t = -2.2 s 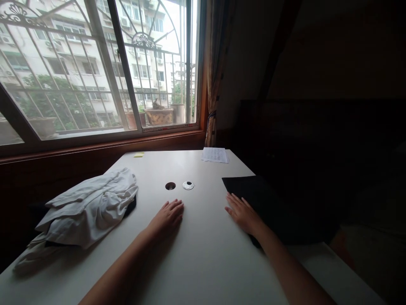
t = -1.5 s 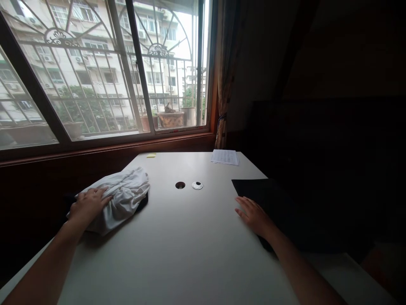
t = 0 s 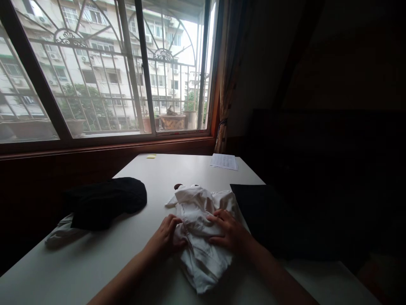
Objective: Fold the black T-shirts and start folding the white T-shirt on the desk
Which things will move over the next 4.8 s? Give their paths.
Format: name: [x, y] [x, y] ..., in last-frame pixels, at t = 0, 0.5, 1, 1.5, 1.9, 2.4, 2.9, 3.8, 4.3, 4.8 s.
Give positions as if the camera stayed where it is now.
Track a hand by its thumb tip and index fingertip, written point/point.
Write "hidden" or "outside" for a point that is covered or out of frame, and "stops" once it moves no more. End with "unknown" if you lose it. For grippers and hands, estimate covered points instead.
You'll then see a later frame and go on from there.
white T-shirt: [203, 233] [202, 225] [189, 221] [189, 241] [189, 241] [176, 239] [177, 237] [193, 237] stops
left hand: [184, 242]/[184, 225] [170, 216]/[169, 217] [126, 197]/[130, 197] [161, 214]/[165, 216] [162, 222]/[164, 223] [123, 199]/[125, 194] [135, 196]/[129, 189] [161, 223]/[164, 204] [145, 216]/[156, 203] [152, 219]/[167, 209]
right hand: [211, 241]/[207, 220] [249, 205]/[248, 206] [265, 203]/[261, 205] [235, 221]/[232, 224] [227, 234]/[220, 220] [229, 228]/[243, 236] [250, 204]/[247, 200] [252, 205]/[251, 200] [238, 212]/[231, 211] [239, 239]/[222, 225]

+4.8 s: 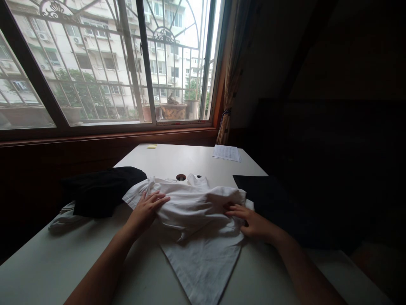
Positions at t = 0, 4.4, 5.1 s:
white T-shirt: [197, 223] [191, 237] [190, 244]
left hand: [155, 207]/[170, 198] [155, 190]/[158, 192] [155, 199]/[158, 199]
right hand: [242, 227]/[225, 214] [207, 205]/[206, 204] [202, 218]/[200, 215]

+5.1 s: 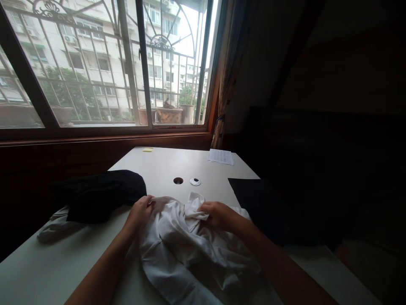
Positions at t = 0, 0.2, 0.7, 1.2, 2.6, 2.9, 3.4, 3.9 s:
white T-shirt: [190, 246] [195, 245] [199, 238] [198, 240] [194, 249] [194, 248] [196, 244] [195, 222]
left hand: [154, 202]/[157, 202] [138, 193]/[141, 191] [142, 190]/[143, 192] unknown
right hand: [201, 220]/[200, 217] [208, 206]/[214, 211] [231, 174]/[231, 176] [204, 211]/[204, 199] [214, 228]/[209, 219] [226, 235]/[214, 228] [244, 224]/[236, 218] [247, 181]/[241, 177]

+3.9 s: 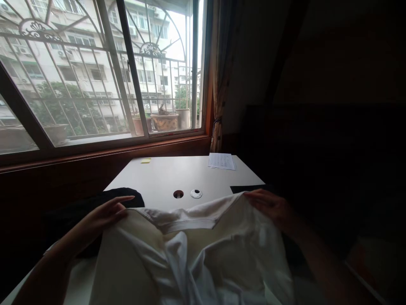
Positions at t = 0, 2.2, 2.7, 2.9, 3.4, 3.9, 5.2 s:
white T-shirt: [197, 254] [197, 237] [202, 246] [196, 248] [192, 252] [192, 243] [187, 244]
right hand: [250, 201]/[243, 194] [264, 292]/[252, 257] [264, 257]/[261, 252] [266, 249]/[266, 249] [251, 232]/[243, 218] [241, 224]/[236, 208] [239, 276]/[225, 268]

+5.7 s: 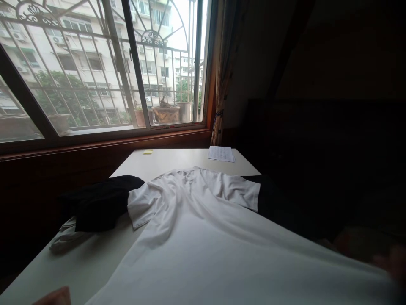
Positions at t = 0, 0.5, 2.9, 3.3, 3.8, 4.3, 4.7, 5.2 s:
white T-shirt: [193, 227] [199, 233] [189, 236] [190, 237] [188, 230] stops

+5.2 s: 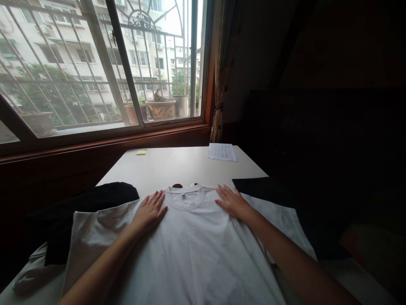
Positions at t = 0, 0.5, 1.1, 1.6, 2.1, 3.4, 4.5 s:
white T-shirt: [187, 246] [188, 250] [183, 251] [182, 252] [182, 254] [186, 234] [187, 245]
left hand: [166, 208]/[165, 195] [165, 207]/[166, 194] [257, 272]/[260, 245] [246, 281]/[256, 261] [218, 243]/[224, 225] [142, 178]/[139, 180] [157, 242]/[157, 249]
right hand: [217, 200]/[215, 189] [283, 206]/[293, 206] [298, 212]/[303, 217] [287, 213]/[292, 206] unknown

